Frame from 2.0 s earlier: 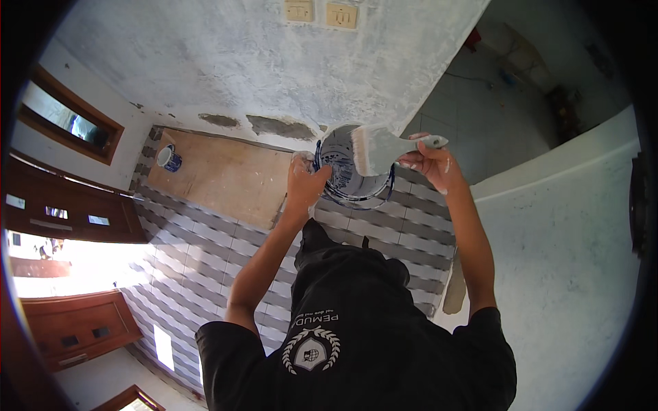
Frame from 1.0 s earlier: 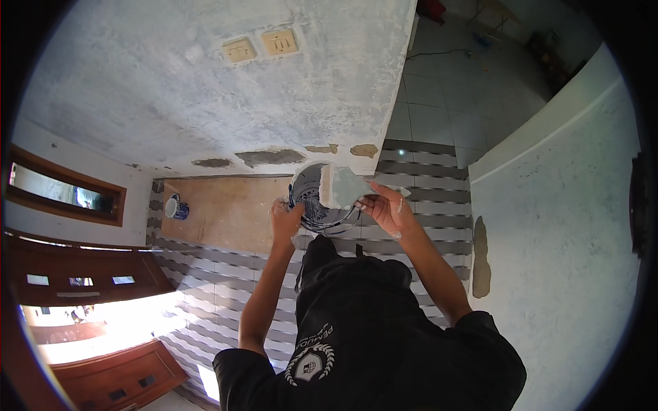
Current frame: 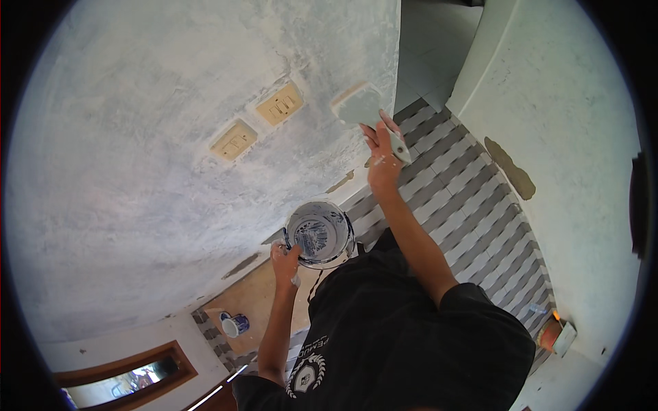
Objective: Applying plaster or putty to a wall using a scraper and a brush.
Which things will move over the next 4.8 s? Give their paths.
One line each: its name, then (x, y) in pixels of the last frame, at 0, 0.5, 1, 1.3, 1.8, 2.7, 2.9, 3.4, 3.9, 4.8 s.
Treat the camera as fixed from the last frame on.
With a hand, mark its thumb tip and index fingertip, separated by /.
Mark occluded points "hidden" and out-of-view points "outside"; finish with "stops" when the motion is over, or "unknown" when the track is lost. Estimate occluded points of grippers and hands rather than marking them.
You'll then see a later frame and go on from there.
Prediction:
white and blue paint bucket: (319, 234) (297, 231) (300, 230) (300, 231) (304, 231) (303, 231) (302, 234) (298, 235) stops
wide pale green paintbrush: (370, 116) (352, 111) (354, 115) (350, 99) (357, 98) (362, 119) (367, 87) (287, 71) hidden hidden
left hand: (297, 245)/(291, 241) (275, 246)/(270, 241) (276, 244)/(272, 237) (276, 246)/(272, 239) (279, 247)/(274, 238) (280, 247)/(274, 239) (279, 247)/(274, 243) (277, 248)/(272, 243) stops
right hand: (382, 126)/(383, 115) (364, 123)/(366, 114) (364, 119)/(366, 110) (358, 110)/(362, 101) (362, 102)/(365, 95) (371, 121)/(371, 115) (380, 96)/(383, 85) (302, 72)/(289, 58) (273, 79)/(263, 70) (286, 92)/(274, 83)

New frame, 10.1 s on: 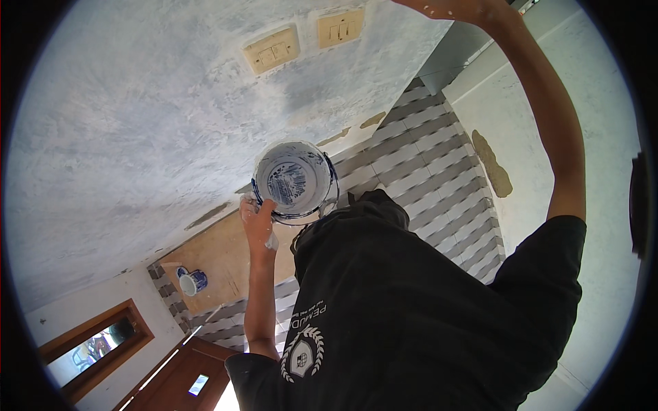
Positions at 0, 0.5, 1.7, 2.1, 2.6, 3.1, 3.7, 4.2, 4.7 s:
white and blue paint bucket: (292, 181) (295, 183) (291, 193) (295, 195) (297, 193) (298, 195) (304, 190) (308, 196) (320, 215)
left hand: (271, 201)/(264, 194) (272, 205)/(265, 195) (272, 212)/(265, 208) (276, 214)/(269, 209) (277, 215)/(271, 211) (279, 214)/(272, 209) (282, 210)/(274, 205) (288, 216)/(281, 213) (305, 242)/(298, 239)
right hand: outside outside (350, 3)/outside (343, 4)/outside (340, 11)/(334, 2) (348, 5)/outside outside outside outside

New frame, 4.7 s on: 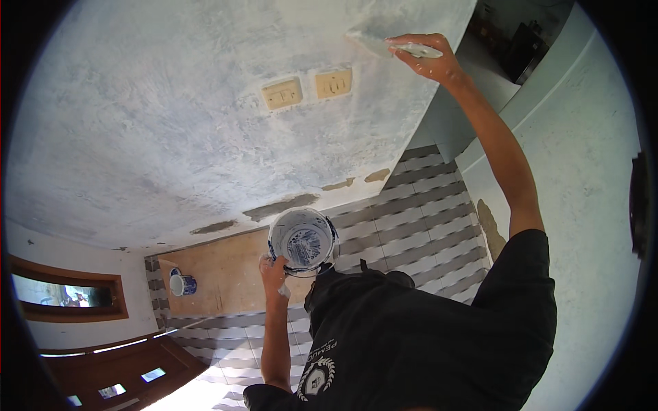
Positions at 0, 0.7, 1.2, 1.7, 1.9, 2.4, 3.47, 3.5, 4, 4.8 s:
white and blue paint bucket: (302, 239) (306, 261) (259, 219) (258, 196) (258, 195) (263, 191) (266, 186) (266, 187) (263, 190) (257, 197)
wide pale green paintbrush: (389, 46) (396, 149) (351, 131) (344, 125) (347, 126) (347, 130) (350, 121) (349, 125) (343, 129) (329, 130)
left hand: (283, 258)/(278, 256) (289, 280)/(287, 274) (234, 233)/(234, 224) (232, 204)/(232, 196) (233, 203)/(233, 194) (237, 199)/(237, 191) (241, 194)/(242, 186) (242, 194)/(243, 186) (236, 196)/(238, 189) (231, 204)/(233, 196)
right hand: (395, 55)/(391, 46) (403, 150)/(402, 148) (360, 136)/(360, 129) (348, 133)/(345, 129) (350, 134)/(346, 130) (350, 135)/(346, 131) (358, 130)/(353, 127) (354, 132)/(349, 129) (345, 135)/(337, 132) (332, 136)/(325, 134)

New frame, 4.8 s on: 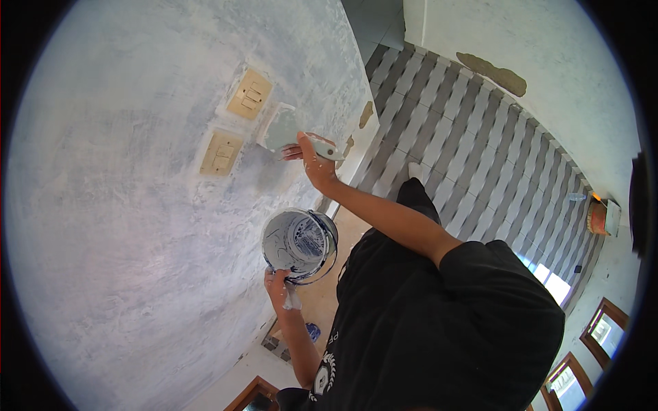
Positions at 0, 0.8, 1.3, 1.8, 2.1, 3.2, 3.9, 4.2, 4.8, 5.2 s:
white and blue paint bucket: (297, 242) (306, 251) (337, 267) (345, 289) (335, 296) (302, 251) (337, 242) (336, 241) (337, 234) (325, 232)
wide pale green paintbrush: (294, 134) (293, 145) (376, 151) (320, 157) (278, 157) (333, 151) (340, 238) (335, 231) (342, 220) (336, 219)
left hand: (283, 270)/(278, 261) (296, 277)/(289, 269) (328, 295)/(320, 289) (343, 319)/(335, 314) (332, 325)/(326, 318) (292, 278)/(286, 274) (335, 264)/(316, 263) (340, 262)/(321, 265) (350, 254)/(334, 256) (339, 255)/(325, 257)
right hand: (302, 137)/(295, 140) (299, 147)/(293, 152) (379, 150)/(372, 156) (331, 159)/(321, 164) (287, 163)/(279, 167) (342, 152)/(336, 159) (347, 235)/(348, 229) (337, 229)/(345, 223) (337, 225)/(350, 222) (331, 227)/(339, 229)

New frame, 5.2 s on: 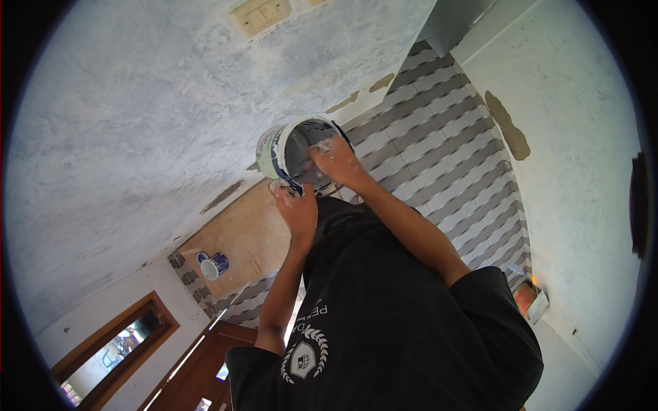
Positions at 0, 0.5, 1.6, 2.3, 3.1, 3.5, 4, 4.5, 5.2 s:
white and blue paint bucket: (302, 155) (312, 156) (272, 169) (258, 170) (258, 167) (260, 164) (258, 167) (263, 163) (260, 177)
wide pale green paintbrush: (320, 147) (359, 136) (370, 81) (347, 67) (354, 77) (360, 67) (376, 39) (375, 51) (408, 14)
left hand: (305, 185)/(288, 181) (306, 184)/(289, 183) (260, 196)/(248, 195) (245, 197)/(237, 193) (244, 194)/(233, 185) (245, 194)/(235, 185) (244, 194)/(235, 187) (248, 191)/(239, 183) (247, 205)/(237, 201)
right hand: (311, 153)/(316, 159) (393, 128)/(387, 140) (383, 86)/(373, 79) (354, 70)/(354, 66) (356, 78)/(357, 75) (365, 71)/(362, 65) (383, 46)/(381, 42) (380, 49)/(379, 47) (419, 16)/(415, 11)

